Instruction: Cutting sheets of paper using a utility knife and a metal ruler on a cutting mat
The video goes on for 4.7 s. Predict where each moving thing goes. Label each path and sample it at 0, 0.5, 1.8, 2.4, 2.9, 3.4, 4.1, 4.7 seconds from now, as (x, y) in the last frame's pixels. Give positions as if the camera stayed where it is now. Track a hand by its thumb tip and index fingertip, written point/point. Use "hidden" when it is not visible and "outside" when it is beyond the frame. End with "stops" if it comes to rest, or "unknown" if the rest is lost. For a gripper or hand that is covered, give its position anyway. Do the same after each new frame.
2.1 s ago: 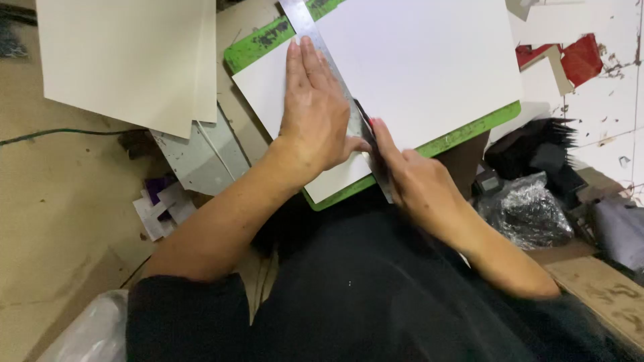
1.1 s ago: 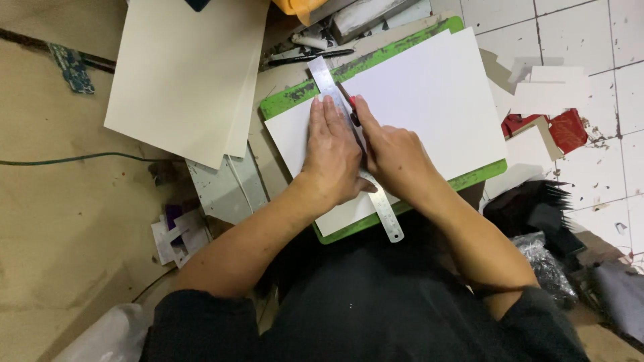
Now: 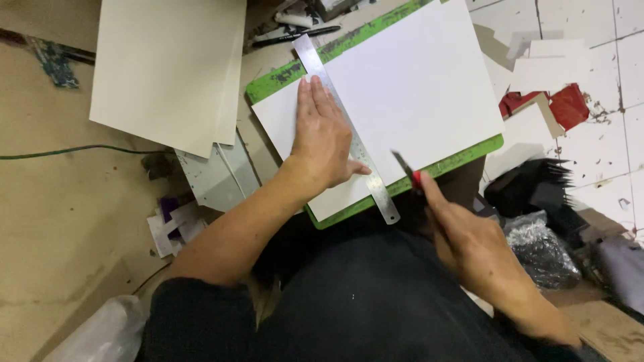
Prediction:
red utility knife: (416, 179) (334, 83) (333, 84) (405, 217) (338, 81) (381, 177) (341, 88) (377, 159)
right hand: (431, 227)/(425, 173) (356, 119)/(337, 78) (357, 121)/(336, 81) (429, 264)/(413, 217) (352, 117)/(343, 73) (403, 215)/(386, 173) (356, 118)/(340, 78) (377, 187)/(377, 147)

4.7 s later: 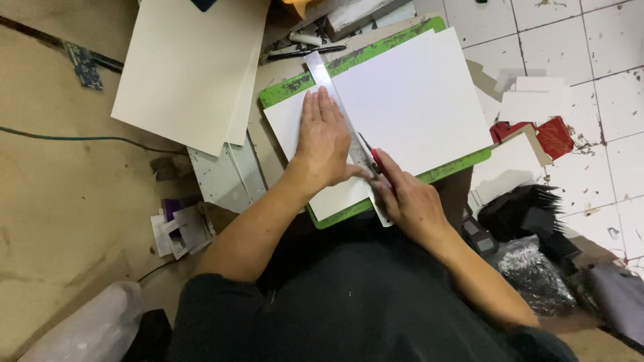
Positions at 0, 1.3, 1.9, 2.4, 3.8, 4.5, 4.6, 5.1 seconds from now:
red utility knife: (377, 159) (403, 120) (416, 129) (416, 129) (416, 129) (416, 129) (415, 129) (451, 159)
metal ruler: (351, 141) (396, 124) (400, 129) stops
narrow white card: (307, 151) (309, 154) (321, 150) (324, 162) (336, 166) (345, 163) (345, 164) (367, 126)
bunch of narrow white paper pieces: hidden hidden hidden (344, 145) (586, 100) (538, 102) stops
left hand: (366, 180)/(333, 103) (259, 135)/(255, 136) (360, 149)/(266, 110) (370, 167)/(279, 98) (347, 155)/(296, 90) (342, 125)/(313, 100) (326, 121)/(324, 119) (338, 97)/(328, 98)
right hand: (377, 185)/(378, 148) (403, 138)/(419, 114) (362, 171)/(353, 148) (353, 176)/(347, 169) (631, 131)/(615, 136) (448, 158)/(471, 136) (417, 151)/(443, 125) (427, 176)/(452, 170)

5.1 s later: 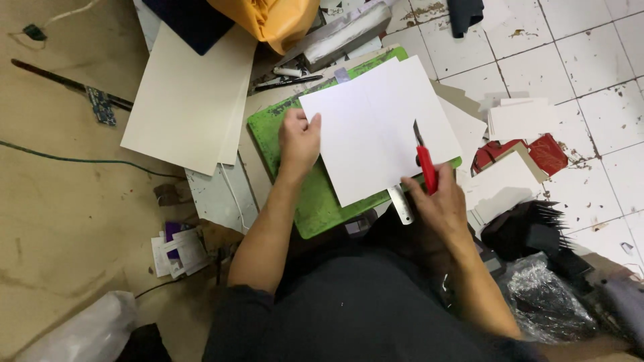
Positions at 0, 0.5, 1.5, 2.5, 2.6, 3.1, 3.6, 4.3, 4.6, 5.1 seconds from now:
red utility knife: (426, 166) (412, 181) (432, 158) (399, 92) (393, 98) (399, 105) stops
metal ruler: (395, 196) (395, 196) (407, 114) (393, 116) stops
stack of large white sheets: (387, 126) (400, 128) (330, 148) (333, 150) (330, 149) (325, 151) (327, 151) (330, 149) (329, 149) (326, 153)
narrow white card: (347, 141) (364, 145) (303, 163) stops
left hand: (319, 116)/(310, 117) (357, 132)/(337, 89) (285, 133)/(282, 121) (275, 146)/(257, 125) (274, 167)/(259, 149) (280, 186)/(265, 165) (292, 184)/(278, 162) (292, 143)/(275, 117) (292, 142)/(274, 119) (292, 199)/(276, 179)
right hand: (402, 181)/(427, 175) (399, 199)/(414, 187) (428, 168)/(436, 155) (393, 102)/(406, 87) (384, 107)/(401, 90) (359, 143)/(369, 122) (360, 143)/(366, 123) (332, 211)/(326, 185) (331, 211)/(326, 187) (362, 163)/(370, 140)

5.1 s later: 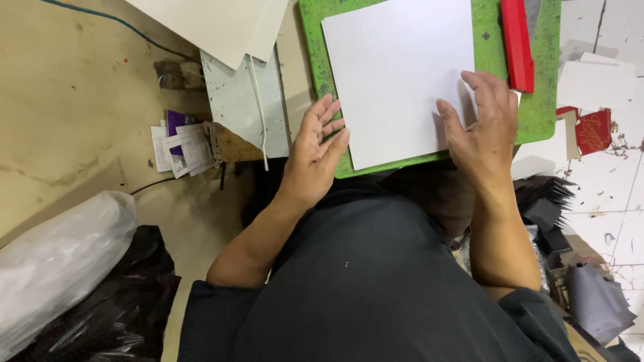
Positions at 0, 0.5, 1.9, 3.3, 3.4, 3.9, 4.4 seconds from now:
stack of large white sheets: (402, 80) (408, 74) (346, 55) (403, 88) (398, 89) (459, 67) (415, 102)
narrow white card: (372, 86) (376, 83) (342, 93) (404, 92) (399, 92) (421, 85) (416, 104)
left hand: (347, 136)/(328, 100) (356, 136)/(339, 98) (264, 73)/(257, 57) (305, 96)/(306, 85) (304, 90)/(308, 83) (371, 8)/outside (345, 57)/(351, 17)
right hand: (440, 106)/(465, 76) (470, 82)/(491, 58) (409, 98)/(417, 52) (473, 99)/(480, 70) (472, 95)/(469, 76) (471, 160)/(465, 164) (469, 151)/(496, 121)

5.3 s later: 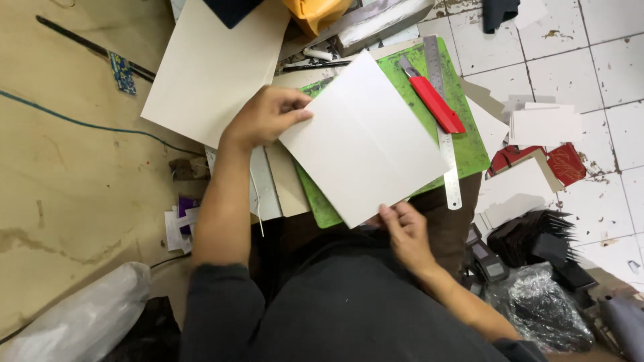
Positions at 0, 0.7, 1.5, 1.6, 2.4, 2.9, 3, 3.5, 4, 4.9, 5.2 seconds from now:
red utility knife: (434, 100) (434, 100) (455, 117) (460, 139) (450, 190) (459, 137) (444, 121) (431, 106) (429, 105) (382, 167) (351, 203)
metal ruler: (442, 124) (442, 124) (442, 124) (442, 124) (428, 112) (422, 114) stops
stack of large white sheets: (362, 139) (349, 141) (346, 135) stops
narrow white card: (340, 158) (329, 150) (324, 144) stops
left hand: (311, 119)/(317, 109) (319, 101)/(319, 101) (347, 132)/(341, 97) (354, 141)/(346, 102) (353, 157)/(342, 110) (296, 176)/(280, 159) (297, 178)/(283, 163) (298, 182)/(282, 165) (296, 182)/(283, 166) (279, 140)/(258, 118) (315, 106)/(308, 74)
right hand: (385, 208)/(379, 212) (361, 207)/(351, 215) (444, 125)/(463, 119) (446, 149)/(469, 142) (431, 192)/(452, 166) (442, 141)/(442, 143) (429, 132)/(428, 131) (418, 117)/(416, 117) (417, 117)/(413, 115) (373, 179)/(372, 163) (362, 201)/(349, 190)

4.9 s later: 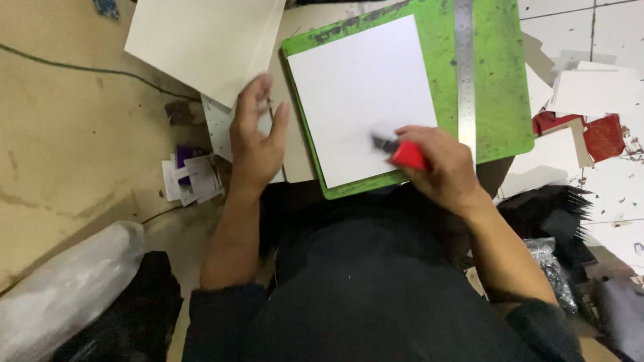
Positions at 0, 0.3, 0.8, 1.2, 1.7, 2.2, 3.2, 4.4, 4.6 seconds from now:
red utility knife: (409, 155) (368, 193) (369, 193) (370, 194) (467, 172) (476, 173) (397, 196) stops
metal ruler: (466, 85) (466, 85) (466, 85) (466, 85) (466, 85) (466, 85) (382, 90) stops
stack of large white sheets: (364, 101) (367, 103) (371, 101) (373, 102) (380, 99) stops
left hand: (286, 105)/(262, 74) (334, 61)/(329, 17) (338, 65)/(335, 27) (346, 74)/(335, 27) (370, 93)/(363, 44) (375, 121)/(371, 58) (375, 132)/(365, 44) stops
right hand: (394, 163)/(396, 142) (377, 187)/(363, 170) (377, 179)/(367, 171) (379, 178)/(369, 171) (461, 174)/(468, 155) (460, 178)/(486, 144) (396, 198)/(405, 164) stops

